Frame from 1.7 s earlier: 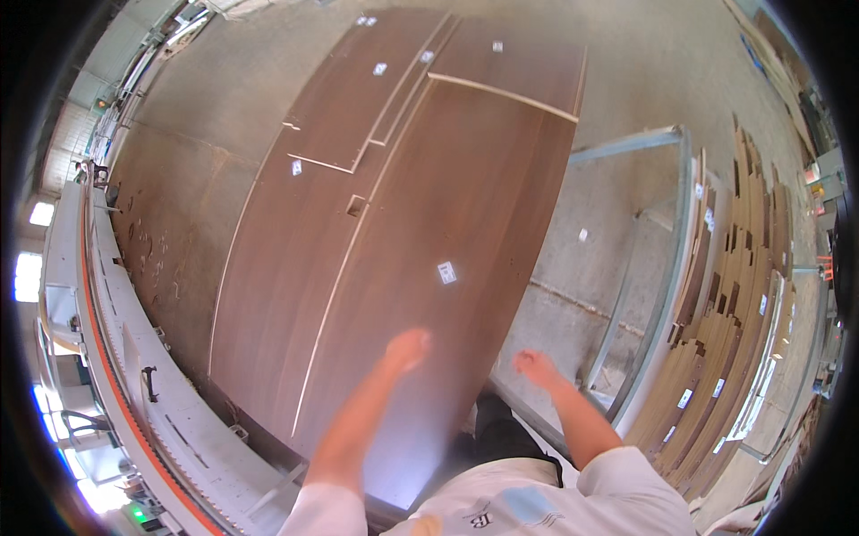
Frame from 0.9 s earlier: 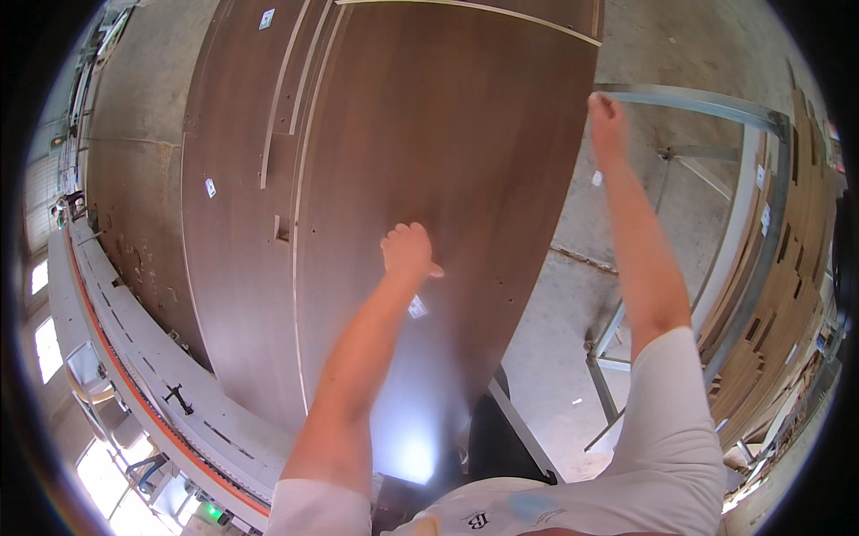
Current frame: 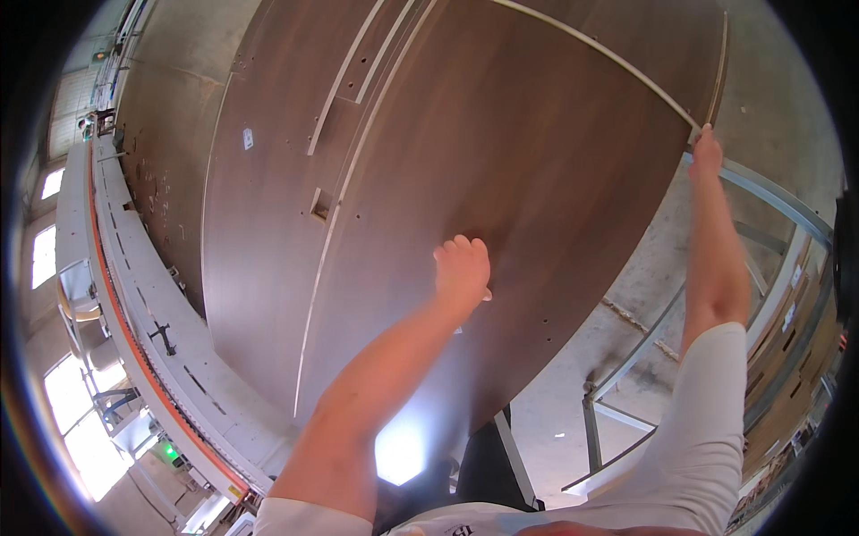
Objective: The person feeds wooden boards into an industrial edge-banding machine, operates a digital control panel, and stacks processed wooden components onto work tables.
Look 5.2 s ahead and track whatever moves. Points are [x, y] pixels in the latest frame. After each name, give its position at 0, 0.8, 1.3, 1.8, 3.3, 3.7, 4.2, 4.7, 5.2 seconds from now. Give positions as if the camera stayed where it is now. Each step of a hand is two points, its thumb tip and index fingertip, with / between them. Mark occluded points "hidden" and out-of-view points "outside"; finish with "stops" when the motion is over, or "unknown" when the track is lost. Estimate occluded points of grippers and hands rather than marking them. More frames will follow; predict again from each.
square brown wooden panel: [642, 32] [620, 338] [425, 535] [344, 505] [300, 508] [307, 484] [308, 480] [307, 490] [303, 499]
long-nozzle air gun with hose: hidden hidden hidden hidden outside outside outside outside [321, 534]
left hand: [485, 296]/[469, 262] [524, 394]/[538, 366] [425, 526]/[434, 504] outside [338, 534]/[342, 531] [299, 527]/[301, 527] outside outside outside
right hand: [706, 123]/[695, 132] [583, 411]/[590, 405] outside [415, 483]/[433, 460] [311, 496]/[319, 489] [318, 503]/[326, 501] [330, 504]/[339, 501] [326, 509]/[335, 508] [326, 511]/[335, 509]

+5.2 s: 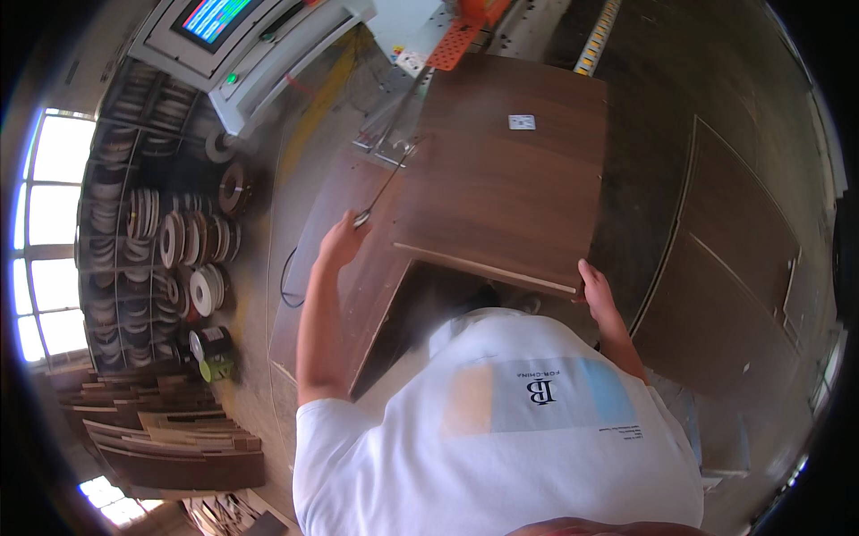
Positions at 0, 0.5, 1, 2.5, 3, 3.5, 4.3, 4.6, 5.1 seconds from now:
square brown wooden panel: [510, 170] [552, 207] [494, 278] [476, 205] [461, 139] [494, 95] [732, 181] stops
long-nozzle air gun with hose: [376, 198] [462, 213] [380, 342] [412, 271] [419, 258] [443, 267] [611, 299] [630, 331] [575, 312]
left hand: [363, 225]/[351, 221] [456, 243]/[445, 241] [396, 354]/[390, 355] [414, 302]/[399, 299] [406, 294]/[395, 287] [419, 294]/[410, 282] [579, 305]/[590, 286] [606, 330]/[614, 314] [549, 312]/[550, 301]
right hand: [583, 261]/[574, 271] [593, 266]/[578, 274] [581, 243]/[573, 253] [546, 246]/[548, 251] [536, 227]/[541, 235] [583, 177]/[579, 180] [549, 395]/[546, 392] [569, 388]/[564, 387] [647, 350]/[642, 348]

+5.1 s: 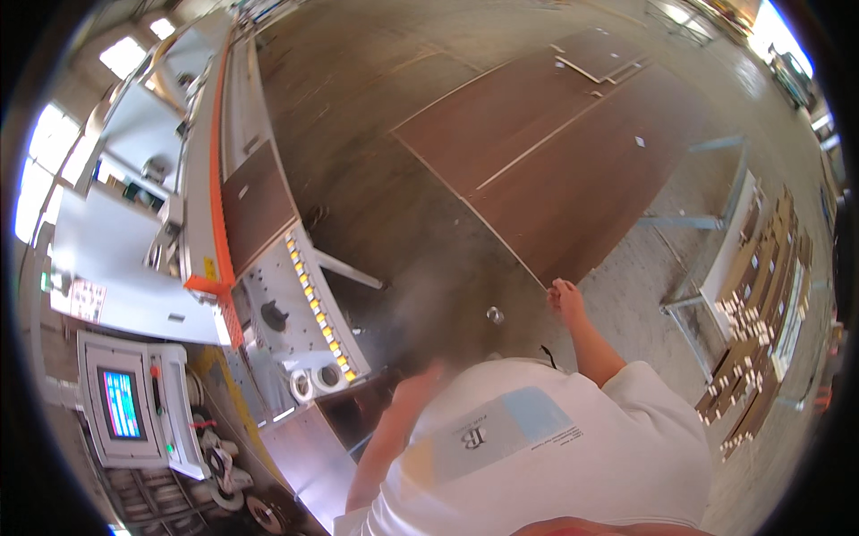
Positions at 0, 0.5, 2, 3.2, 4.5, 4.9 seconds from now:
long-nozzle air gun with hose: [456, 358] [255, 402] hidden hidden hidden hidden
left hand: [443, 380]/[441, 371] [275, 419]/[273, 417] [346, 327]/[332, 326] [289, 261]/[295, 264] [337, 115]/[337, 120] [366, 69]/[366, 73]
right hand: [561, 282]/[556, 286] [504, 301]/[508, 307] [522, 329]/[522, 333] [506, 249]/[508, 253] [407, 89]/[408, 93] [425, 119]/[430, 124]

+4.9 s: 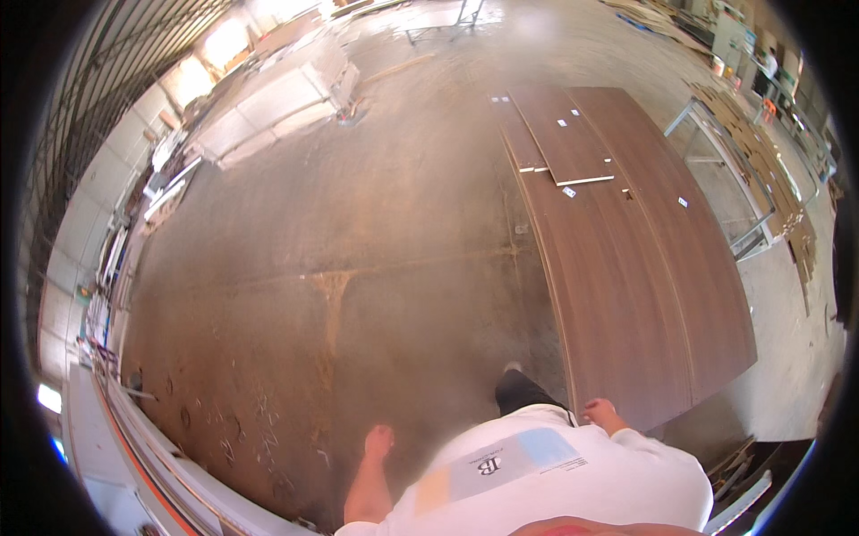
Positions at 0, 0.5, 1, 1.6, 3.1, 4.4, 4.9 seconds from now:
rectangular brown wooden panel: [562, 134] [562, 134] [562, 134] [562, 128] [664, 285] [640, 188] [640, 188]
left hand: [390, 433]/[391, 435] [441, 321]/[444, 320] [465, 248]/[464, 253] [499, 190]/[496, 196] [618, 274]/[618, 279] [512, 180]/[502, 179] [509, 181]/[503, 181]
right hand: [579, 413]/[582, 410] [569, 330]/[569, 335] [582, 249]/[579, 254] [576, 206]/[576, 219] [565, 362]/[552, 364] [546, 185]/[550, 180] [565, 178]/[575, 176]

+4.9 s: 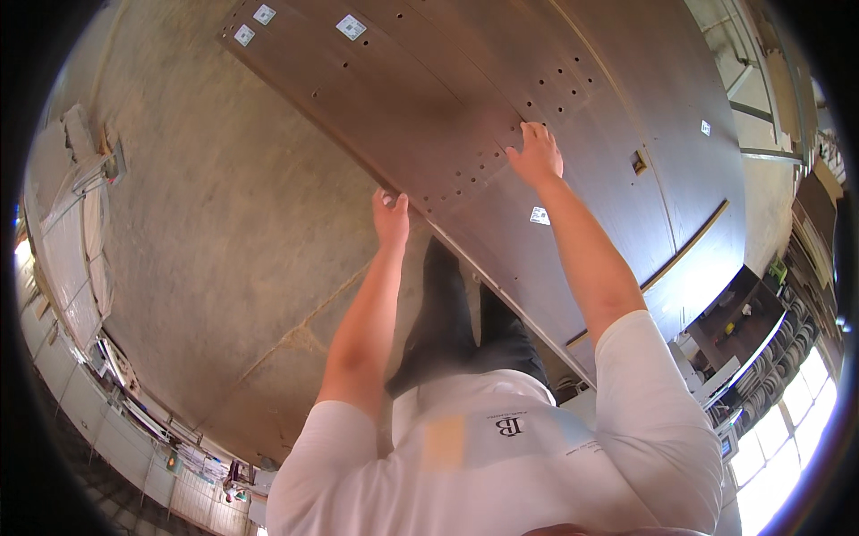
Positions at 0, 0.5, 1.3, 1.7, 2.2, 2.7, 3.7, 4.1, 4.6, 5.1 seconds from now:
bundle of narrow drilled wooden strips: [376, 105] [365, 116] [342, 113] [350, 121] [352, 113] [362, 108] [628, 313] [654, 317] [678, 292] [678, 292]
left hand: [402, 195]/[386, 188] [389, 198]/[368, 197] [395, 201]/[374, 198] [399, 210]/[376, 204] [413, 198]/[404, 192] [440, 206]/[435, 198] [627, 308]/[613, 296] [648, 327]/[643, 309] [525, 275]/[521, 266] [472, 195]/[462, 177]
right hand: [513, 149]/[525, 123] [483, 176]/[496, 152] [473, 204]/[481, 180] [452, 215]/[462, 192] [455, 193]/[460, 187] [452, 226]/[471, 202] [561, 401]/[565, 382] [600, 375]/[590, 363] [620, 304]/[627, 301] [567, 79]/[593, 58]

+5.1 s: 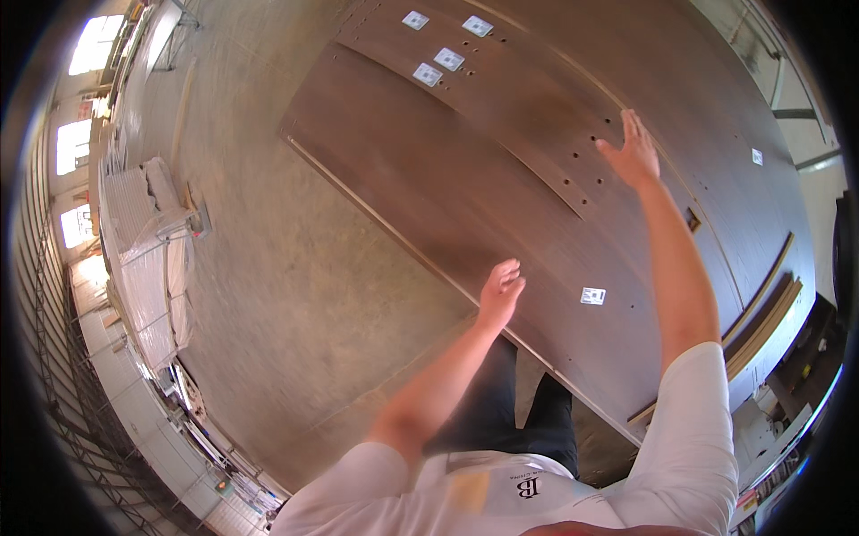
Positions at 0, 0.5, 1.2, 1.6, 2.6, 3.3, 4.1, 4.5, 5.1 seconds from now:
bundle of narrow drilled wooden strips: [503, 107] [479, 141] [517, 255] [519, 262] [584, 387] [630, 490] [715, 502] [755, 482] [803, 411]
left hand: [524, 279]/[515, 261] [512, 273]/[490, 254] [480, 349]/[459, 331] [506, 359]/[480, 342] [555, 325]/[590, 329] [628, 474]/[636, 461] [726, 486]/[731, 473] [759, 485]/[766, 469] [810, 406]/[810, 385]
right hand: [604, 146]/[627, 115] [569, 238]/[588, 212] [520, 381]/[533, 366] [522, 364]/[525, 355] [549, 484]/[577, 470] [560, 531]/[577, 521] [662, 527]/[672, 519] [717, 503]/[722, 487] [787, 432]/[787, 420]

